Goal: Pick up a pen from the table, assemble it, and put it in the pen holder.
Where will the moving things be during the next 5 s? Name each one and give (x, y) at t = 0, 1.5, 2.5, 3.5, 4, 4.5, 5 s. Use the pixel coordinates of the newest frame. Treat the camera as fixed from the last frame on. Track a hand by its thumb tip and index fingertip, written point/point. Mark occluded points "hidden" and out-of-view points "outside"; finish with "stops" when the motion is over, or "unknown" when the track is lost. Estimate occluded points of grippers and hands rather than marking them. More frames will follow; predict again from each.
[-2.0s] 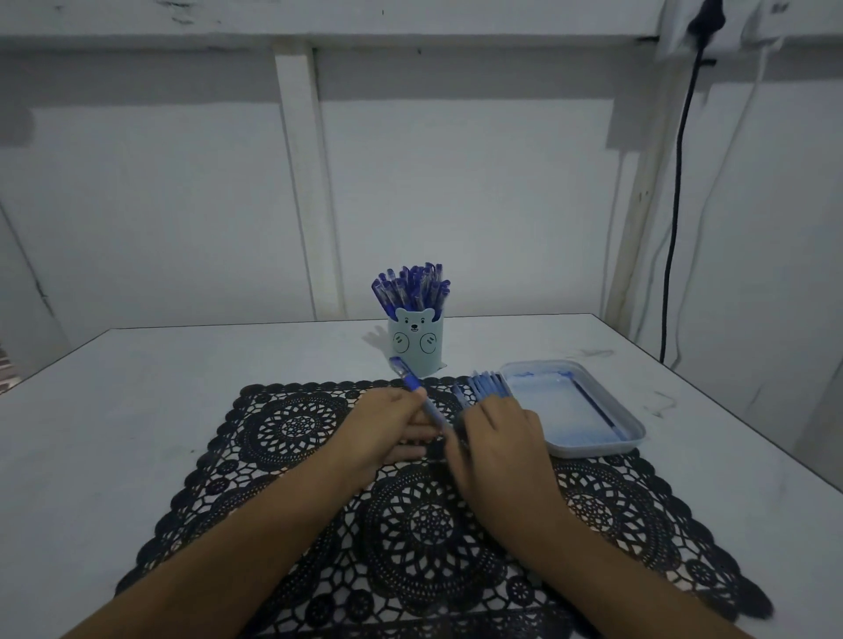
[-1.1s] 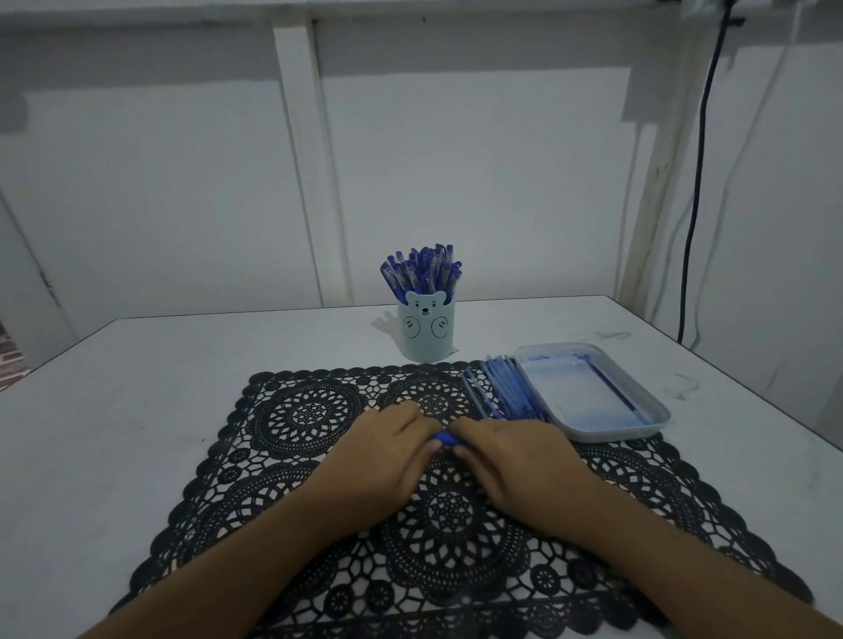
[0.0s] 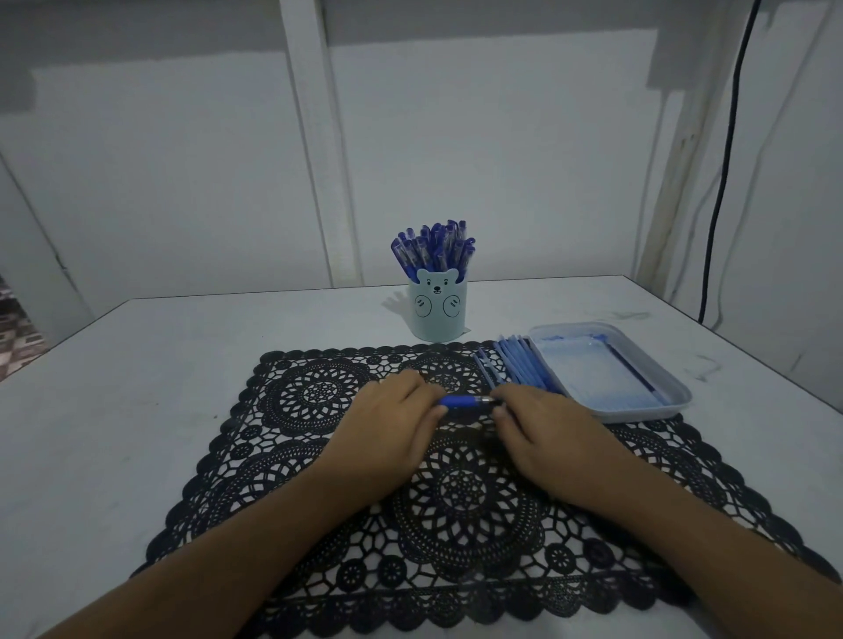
pale blue ink refill: hidden hidden (476, 376) (491, 391) (526, 378) hidden hidden
left hand: (444, 405)/(446, 399) (459, 411)/(465, 404) (437, 386)/(444, 385) (451, 398)/(458, 393) (433, 384)/(441, 382) stops
right hand: (483, 400)/(475, 392) (485, 402)/(490, 407) (501, 385)/(486, 383) (512, 377)/(505, 381) (547, 380)/(550, 379) (622, 338)/(628, 346) (658, 381)/(664, 384)

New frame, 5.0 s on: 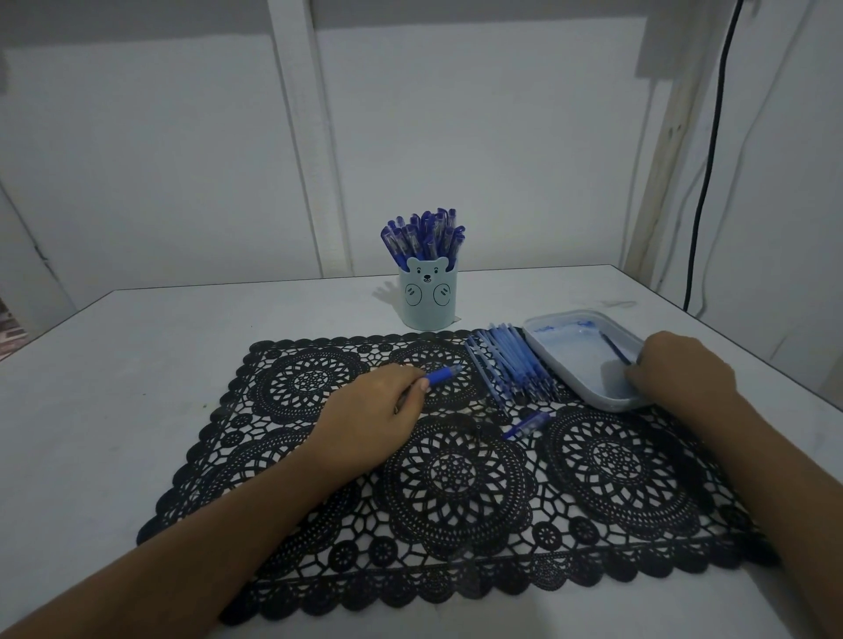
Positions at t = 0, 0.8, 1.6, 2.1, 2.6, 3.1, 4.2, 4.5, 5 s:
pen barrel with blue grip: (423, 382) (423, 381) (413, 365) (413, 364) (426, 379) (432, 380) (428, 376) (429, 376) (424, 371)
dark blue ink refill: (622, 354) (591, 319) (523, 337) (523, 374) (569, 319) (557, 325) (526, 318) (473, 349) hidden
left hand: (425, 373)/(433, 373) (425, 373)/(433, 372) (415, 364)/(423, 358) (414, 364)/(422, 357) (435, 380)/(442, 368) (439, 381)/(449, 370) (434, 374)/(447, 368) (434, 375)/(446, 368) (428, 371)/(440, 364)
right hand: (643, 367)/(649, 370) (600, 325)/(605, 328) (542, 330)/(542, 331) (523, 361)/(500, 346) (518, 336)/(526, 336) (506, 336)/(509, 340) (533, 316)/(518, 318) (480, 360)/(464, 344) (458, 413)/(452, 407)

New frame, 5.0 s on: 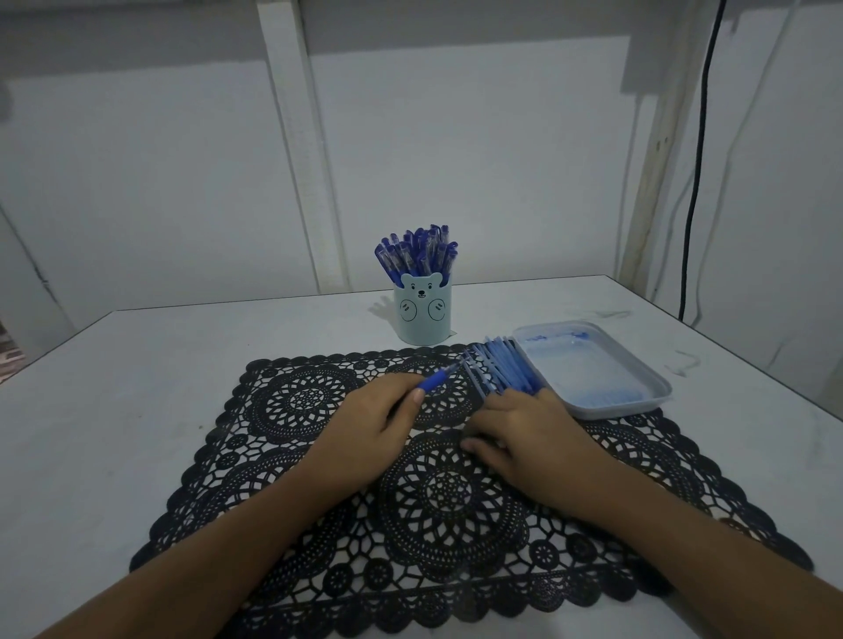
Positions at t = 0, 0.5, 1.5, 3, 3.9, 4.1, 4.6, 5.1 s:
pen barrel with blue grip: (419, 387) (422, 393) (441, 418) (437, 416) (424, 399) (422, 396) (422, 394) (429, 403)
clear blue pen cap: (521, 441) (521, 441) hidden hidden (496, 430) (500, 391) (501, 379) (485, 385)
silver pen tip cone: hidden hidden (485, 409) (479, 410) (472, 381) (468, 378) (467, 376) (472, 388)
left hand: (422, 388)/(435, 380) (427, 392)/(440, 385) (448, 420)/(462, 405) (445, 418)/(456, 409) (433, 399)/(441, 394) (433, 397)/(439, 390) (429, 397)/(438, 387) (437, 404)/(443, 396)
right hand: (453, 430)/(448, 424) (488, 366)/(486, 361) (481, 372)/(500, 428) (470, 401)/(479, 411) (496, 425)/(503, 419) (508, 386)/(491, 387) (510, 370)/(503, 367) (492, 380)/(486, 377)

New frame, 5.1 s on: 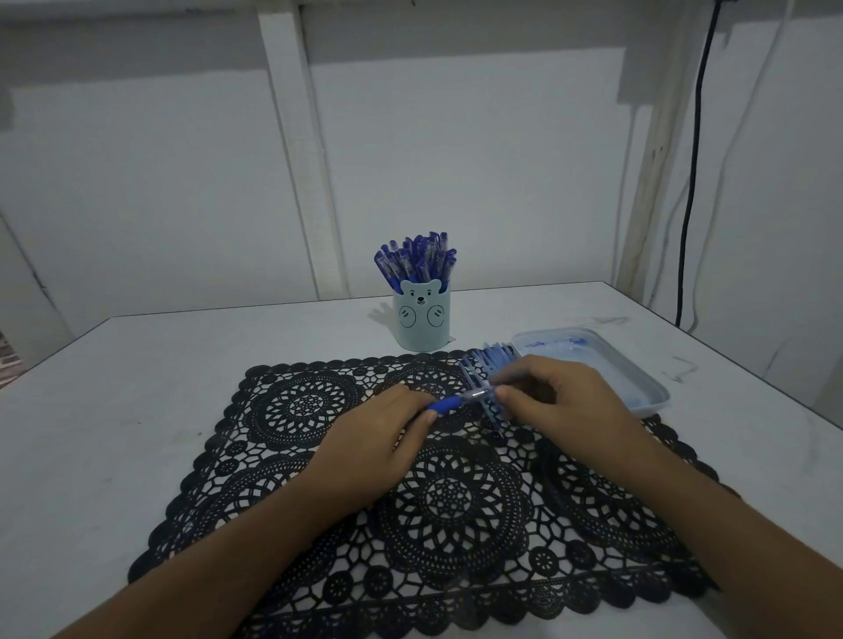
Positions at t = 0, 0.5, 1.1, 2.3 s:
pen barrel with blue grip: (428, 410) (428, 420) (394, 302) (408, 263)
clear blue pen cap: (485, 391) (461, 409) (404, 292) (402, 246)
left hand: (436, 411)/(443, 402) (432, 416)/(431, 420) (412, 307)/(408, 286) (419, 276)/(406, 248)
right hand: (491, 387)/(485, 383) (482, 399)/(472, 396) (466, 417)/(465, 388) (480, 423)/(460, 390)

